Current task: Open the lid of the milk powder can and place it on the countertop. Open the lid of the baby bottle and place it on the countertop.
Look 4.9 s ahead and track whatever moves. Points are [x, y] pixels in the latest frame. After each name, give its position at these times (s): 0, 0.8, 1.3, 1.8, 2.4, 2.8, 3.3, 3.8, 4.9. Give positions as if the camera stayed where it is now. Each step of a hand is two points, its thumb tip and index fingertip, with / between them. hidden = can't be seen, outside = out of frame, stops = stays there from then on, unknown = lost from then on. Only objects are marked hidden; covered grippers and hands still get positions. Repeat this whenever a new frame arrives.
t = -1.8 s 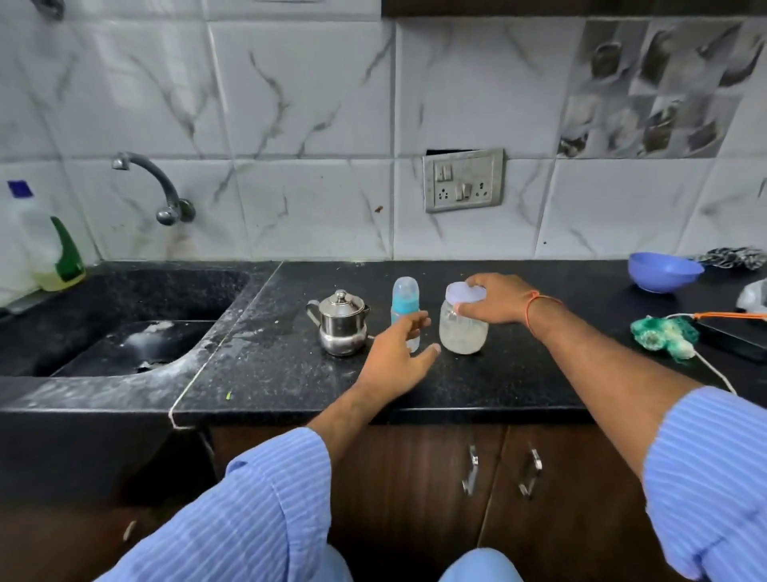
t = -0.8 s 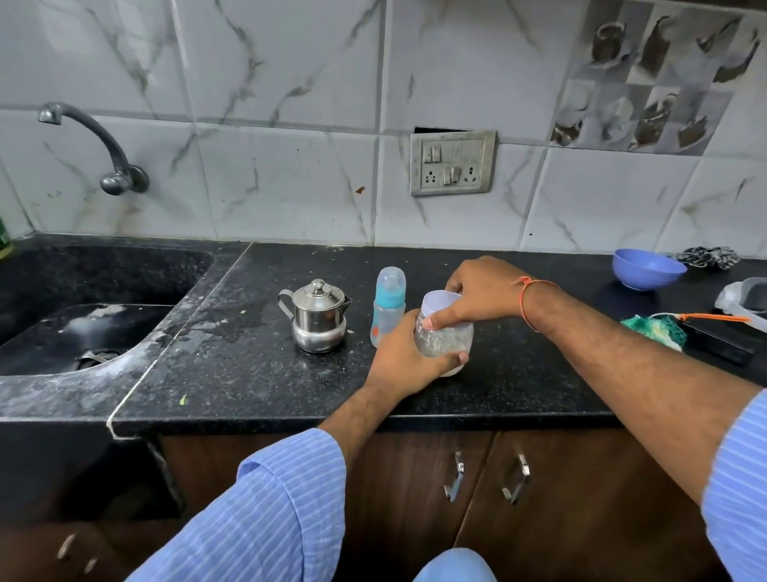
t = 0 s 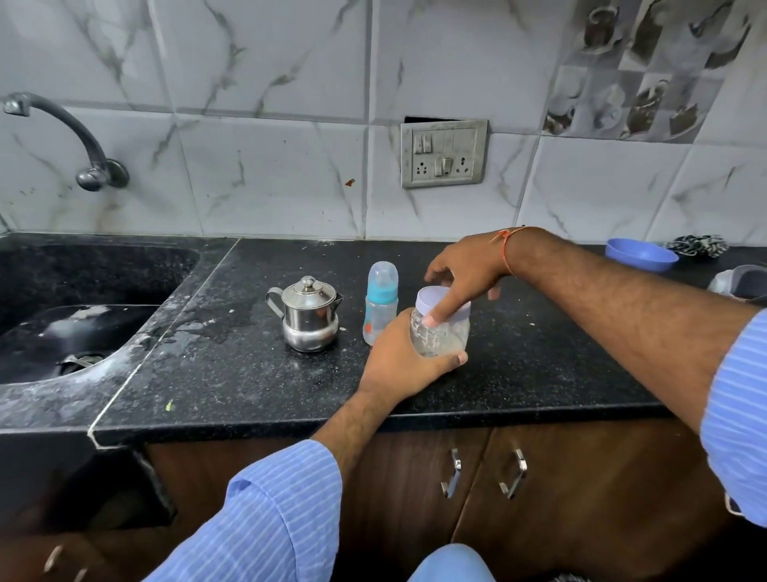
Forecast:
clear milk powder jar: [440, 334] [438, 333] [439, 332] [438, 334] [438, 328] [441, 325] [451, 317] [462, 319] [462, 319]
lavender jar lid: [441, 300] [438, 302] [439, 301] [439, 300] [476, 282] [472, 308] [479, 311] hidden hidden
clear bottle cap: [382, 276] [382, 276] [382, 276] [382, 276] [382, 276] [382, 276] [382, 276] [382, 276] [374, 289]
teal nipple ring: [381, 294] [381, 294] [381, 294] [381, 294] [381, 294] [381, 294] [381, 294] [381, 294] [376, 313]
small mint measuring scoop: hidden hidden hidden hidden [441, 308] [442, 305] [451, 297] [460, 292] [460, 292]
left hand: [462, 355]/[428, 320] [460, 354]/[428, 318] [458, 356]/[427, 322] [460, 359]/[428, 320] [458, 364]/[428, 310] [447, 350]/[454, 308] [463, 343]/[469, 297] [450, 343]/[418, 295] [398, 334]/[378, 322]
right hand: [428, 326]/[435, 295] [448, 325]/[422, 299] unknown

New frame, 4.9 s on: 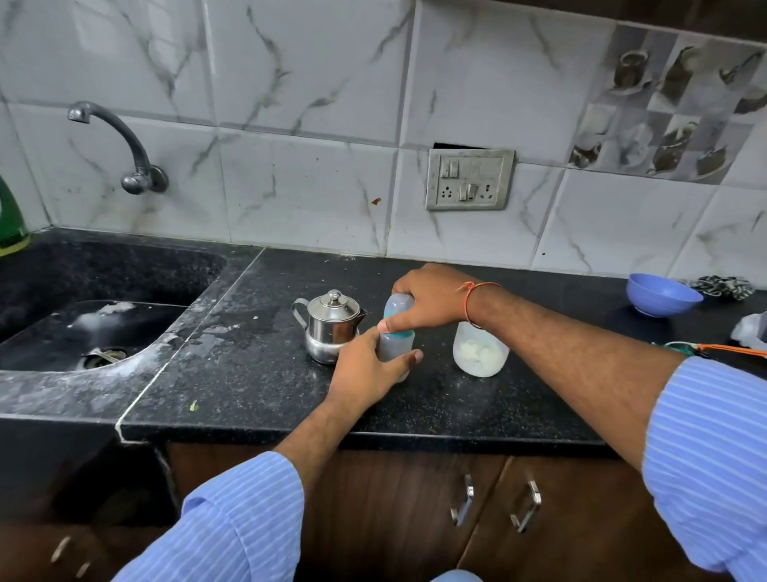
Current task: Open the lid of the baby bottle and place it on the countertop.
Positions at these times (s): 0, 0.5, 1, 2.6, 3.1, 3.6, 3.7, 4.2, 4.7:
clear bottle cap: [398, 307] [417, 260] [416, 300] hidden hidden [415, 327] stops
right hand: [379, 324]/[408, 313] [395, 260]/[415, 258] [403, 303]/[401, 280] unknown

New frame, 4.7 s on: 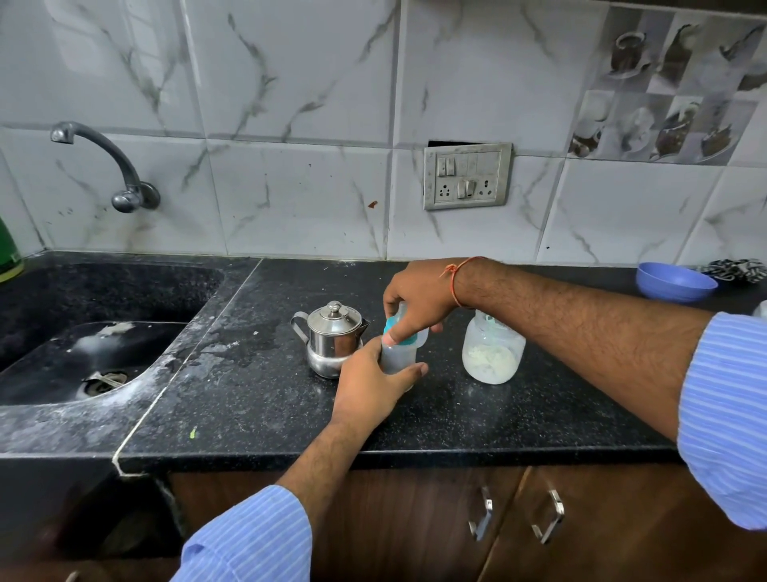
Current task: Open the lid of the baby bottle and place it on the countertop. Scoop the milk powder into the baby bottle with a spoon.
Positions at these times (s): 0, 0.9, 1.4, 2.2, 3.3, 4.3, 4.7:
teal nipple ring: [399, 329] [395, 326] [395, 327] [424, 282] [412, 315] [417, 321] [417, 321]
left hand: [423, 366]/[402, 350] [423, 367]/[402, 354] [423, 366]/[402, 353] [424, 366]/[403, 346] [425, 365]/[399, 339] [426, 365]/[394, 335] [421, 376]/[384, 338]
right hand: [384, 341]/[393, 321] [391, 345]/[389, 322] [405, 338]/[396, 322] [412, 302]/[412, 269] [416, 329]/[405, 303] [433, 326]/[423, 292] [489, 343]/[475, 308]

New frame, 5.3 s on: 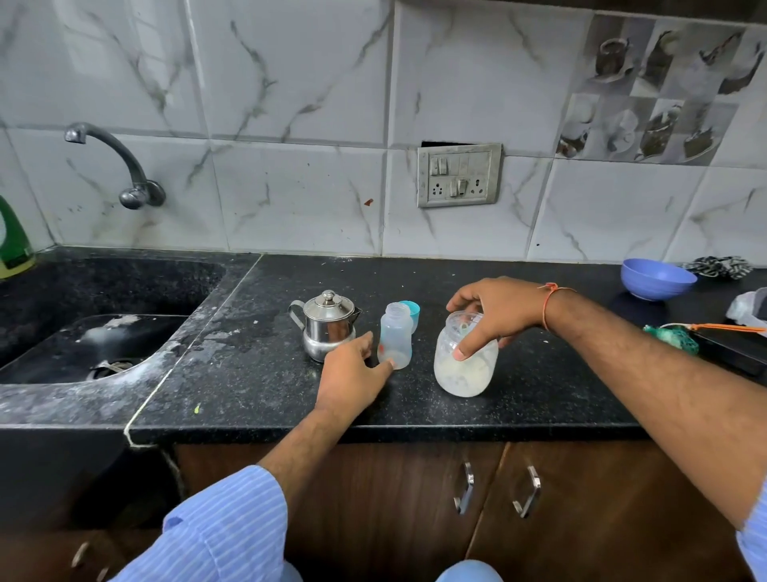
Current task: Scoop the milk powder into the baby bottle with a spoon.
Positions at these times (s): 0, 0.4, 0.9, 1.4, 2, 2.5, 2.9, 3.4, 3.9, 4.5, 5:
clear milk powder jar: [465, 358] [422, 381] [370, 361] [364, 361] [361, 360] [363, 363] [365, 363] [366, 360] [366, 358] stops
translucent baby bottle: [395, 338] [385, 327] stops
small mint measuring scoop: hidden hidden hidden hidden [367, 343] [372, 351] [376, 357] [372, 365] [375, 337] [381, 328] [383, 322]
left hand: [390, 364]/[383, 362] [390, 388]/[364, 338] [393, 398]/[367, 322] [385, 399]/[363, 324] [380, 399]/[360, 327] [382, 396]/[359, 323] [381, 400]/[361, 325] [381, 398]/[359, 323] stops
right hand: [459, 358]/[450, 313] [402, 377]/[408, 324] [351, 333]/[367, 319] [366, 338]/[348, 331] [370, 340]/[381, 338] [370, 340]/[380, 343] [383, 354]/[389, 357] [379, 362]/[384, 367] [393, 322]/[396, 327] [405, 316]/[409, 319] [411, 309]/[411, 312]

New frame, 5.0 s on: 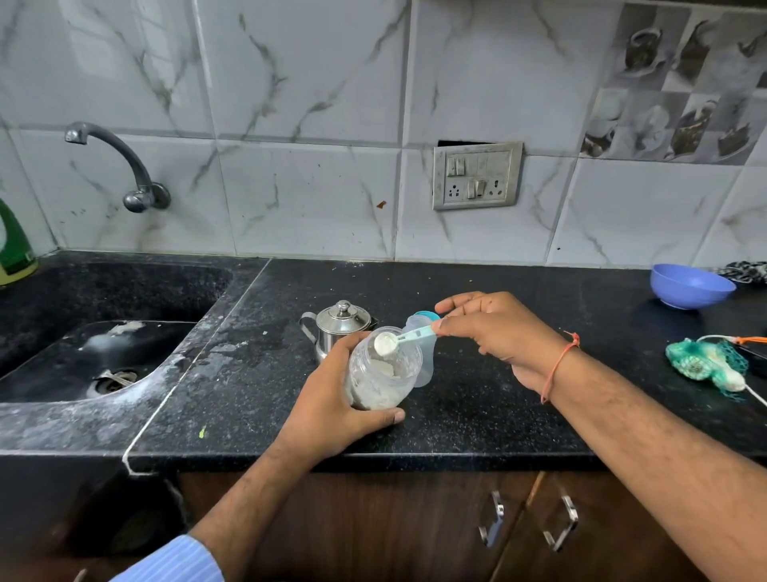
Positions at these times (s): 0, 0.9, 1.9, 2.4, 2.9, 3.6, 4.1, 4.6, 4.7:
clear milk powder jar: [383, 371] [370, 359] [341, 364] stops
translucent baby bottle: [421, 354] [421, 354] [436, 344] [443, 347] [448, 354] [446, 359] [441, 359] stops
small mint measuring scoop: [405, 337] [433, 301] [477, 297] [470, 300] [467, 313] [461, 325] [455, 329] [452, 336] [452, 336]
left hand: [405, 417]/[374, 334] [400, 399]/[368, 340] [454, 364]/[403, 314] [447, 354]/[422, 329] [452, 361]/[423, 335] stops
right hand: [436, 324]/[435, 326] [464, 298]/[464, 309] [510, 292]/[507, 301] [499, 293]/[500, 306] [500, 305]/[497, 311] [485, 314]/[489, 322] [473, 325]/[480, 327] [470, 337]/[473, 334] [468, 339]/[471, 336]

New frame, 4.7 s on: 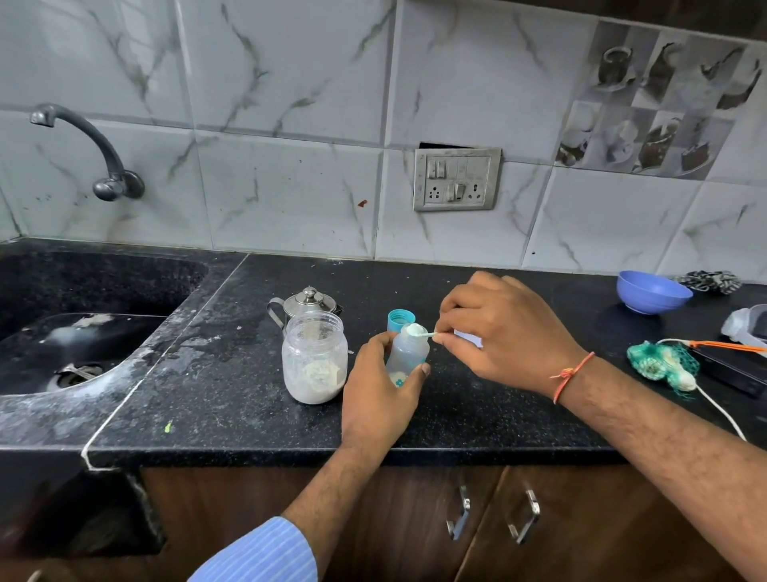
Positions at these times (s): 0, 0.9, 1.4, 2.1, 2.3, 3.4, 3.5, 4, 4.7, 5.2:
translucent baby bottle: [406, 358] [408, 357] [408, 356] [408, 356] [409, 356] [420, 356] [422, 357] [419, 368] stops
small mint measuring scoop: [423, 334] [427, 332] [429, 325] [428, 326] [428, 331] [450, 302] [451, 302] [441, 293] [331, 321] [315, 340]
left hand: [425, 365]/[396, 334] [426, 365]/[398, 334] [427, 365]/[399, 335] [427, 364]/[398, 335] [427, 364]/[398, 333] [436, 371]/[406, 342] [439, 372]/[407, 342] [422, 401]/[395, 366] [341, 389]/[296, 325] [337, 386]/[295, 329]
right hand: [439, 336]/[441, 334] [442, 319]/[437, 325] [446, 320]/[443, 324] [447, 329]/[448, 335] [446, 329]/[444, 333] [482, 295]/[481, 298] [483, 296]/[481, 299] [477, 290]/[475, 295] [355, 304]/[359, 311] [315, 325]/[317, 328]

